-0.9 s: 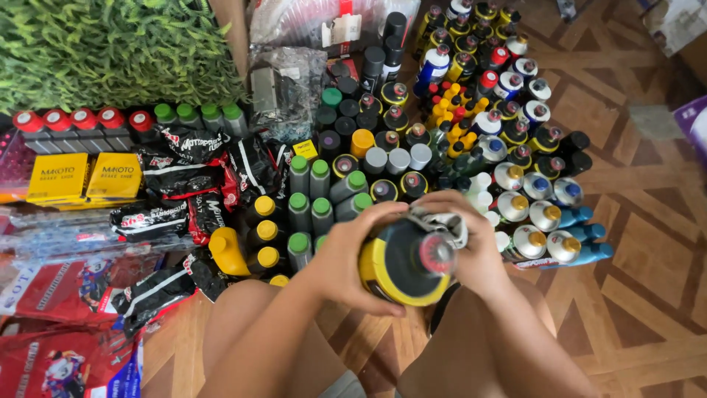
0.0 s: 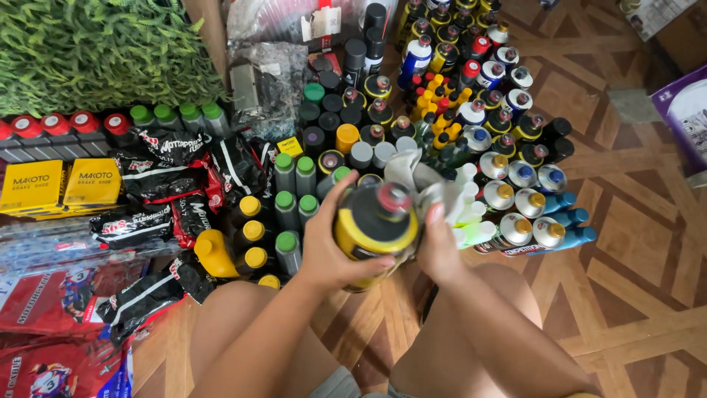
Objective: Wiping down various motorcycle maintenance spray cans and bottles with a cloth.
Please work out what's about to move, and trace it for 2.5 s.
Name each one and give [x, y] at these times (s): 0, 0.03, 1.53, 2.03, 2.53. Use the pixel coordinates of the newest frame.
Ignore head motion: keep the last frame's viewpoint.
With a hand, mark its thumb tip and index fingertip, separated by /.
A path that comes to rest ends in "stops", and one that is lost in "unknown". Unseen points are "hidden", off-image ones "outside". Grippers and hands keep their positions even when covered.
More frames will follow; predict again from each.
yellow and black spray can: [372, 235] [369, 232] [395, 253] [341, 218] [382, 212]
gray cleaning cloth: [424, 190] [422, 192] [432, 206] [390, 244] [434, 241]
left hand: [390, 264]/[351, 174] [386, 261]/[348, 175] [406, 290]/[390, 215] [348, 230]/[313, 175] [385, 253]/[330, 159]
right hand: [437, 208]/[416, 187] [432, 212]/[415, 186] [432, 197]/[419, 192] [396, 226]/[385, 222] [440, 194]/[418, 196]

